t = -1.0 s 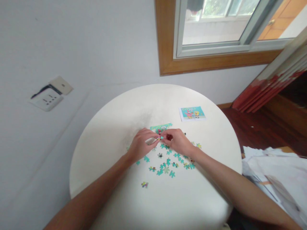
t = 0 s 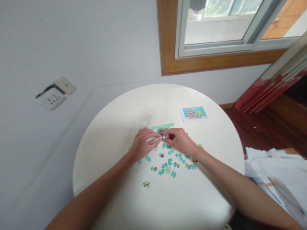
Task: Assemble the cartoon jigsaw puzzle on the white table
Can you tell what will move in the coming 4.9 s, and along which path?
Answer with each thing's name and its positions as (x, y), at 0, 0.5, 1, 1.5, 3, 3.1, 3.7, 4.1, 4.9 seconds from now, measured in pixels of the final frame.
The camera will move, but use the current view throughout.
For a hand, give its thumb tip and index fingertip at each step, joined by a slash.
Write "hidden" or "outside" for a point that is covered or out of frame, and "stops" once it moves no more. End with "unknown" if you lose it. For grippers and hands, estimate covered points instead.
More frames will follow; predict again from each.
teal and pink puzzle piece: (160, 138) (157, 135) (158, 137) (158, 138) (157, 138) (158, 138) (159, 139) (159, 138) (152, 138)
teal multicolored cartoon puzzle piece: (164, 137) (169, 130) (163, 140) hidden (169, 129) (167, 132) (163, 137) (164, 137) hidden
right hand: (164, 140)/(166, 142) (170, 131)/(167, 131) (162, 140)/(164, 134) (163, 136)/(165, 135) (173, 129)/(170, 130) (169, 133)/(167, 133) (163, 140)/(162, 139) (163, 140)/(162, 140) (172, 131)/(169, 132)

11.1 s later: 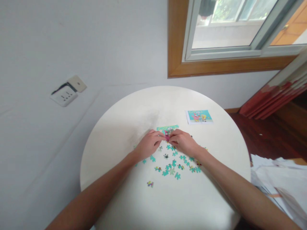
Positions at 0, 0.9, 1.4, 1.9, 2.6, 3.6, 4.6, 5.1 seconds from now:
right hand: (171, 142)/(169, 146) (172, 142)/(171, 144) (173, 141)/(172, 144) (176, 140)/(175, 143) (174, 142)/(173, 144) (176, 141)/(175, 144) (173, 141)/(173, 145) (173, 142)/(172, 143)

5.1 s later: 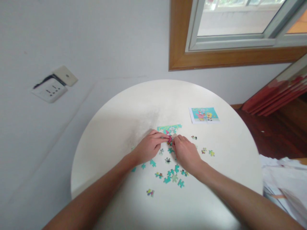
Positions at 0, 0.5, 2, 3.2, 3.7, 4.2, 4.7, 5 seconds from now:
teal multicolored cartoon puzzle piece: (173, 140) hidden (191, 135) (189, 133) stops
left hand: (160, 143)/(172, 142) (162, 142)/(173, 141) (150, 133)/(152, 134) (156, 134)/(158, 135) (158, 135)/(159, 136) (155, 132)/(157, 134) (156, 132)/(156, 135) (159, 135)/(162, 135)
right hand: (175, 144)/(174, 145) (185, 137)/(182, 140) (194, 133)/(191, 135) (179, 152)/(178, 151) (182, 150)/(182, 149) (191, 134)/(188, 137) (197, 127)/(193, 126) (192, 134)/(189, 134)

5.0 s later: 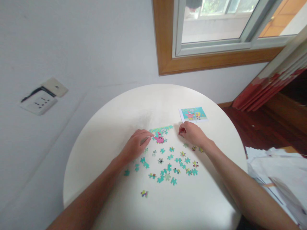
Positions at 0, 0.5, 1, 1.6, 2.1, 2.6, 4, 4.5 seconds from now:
teal multicolored cartoon puzzle piece: (180, 133) (176, 134) (167, 137) (166, 136) (166, 134) (163, 136) stops
left hand: (151, 138)/(154, 138) (156, 144)/(162, 135) (158, 146)/(163, 138) (157, 146)/(164, 139) (157, 146)/(164, 142) stops
right hand: (183, 134)/(180, 134) (179, 135)/(177, 135) (168, 136)/(169, 138) (167, 136)/(167, 138) (169, 132)/(166, 134) (166, 134)/(163, 137) (172, 140)/(163, 141) (172, 137)/(162, 137)

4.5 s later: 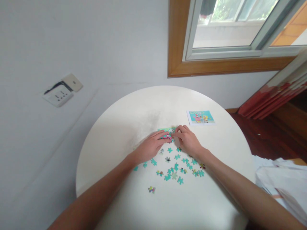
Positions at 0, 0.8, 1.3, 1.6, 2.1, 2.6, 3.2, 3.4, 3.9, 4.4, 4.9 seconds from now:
left hand: (163, 143)/(172, 142) (161, 145)/(164, 143) (164, 152)/(166, 149) (164, 146)/(166, 148) (161, 137)/(159, 140) (163, 141)/(171, 138) (161, 140)/(170, 136) (161, 139)/(168, 136) (158, 138)/(167, 136) stops
right hand: (180, 137)/(170, 136) (185, 131)/(178, 132) (187, 130)/(181, 130) (193, 127)/(187, 126) (202, 122)/(196, 121) (196, 132)/(193, 133) (198, 130)/(195, 132) (198, 130)/(196, 132) (202, 145)/(198, 146) (208, 165)/(204, 166) (208, 162)/(205, 163)

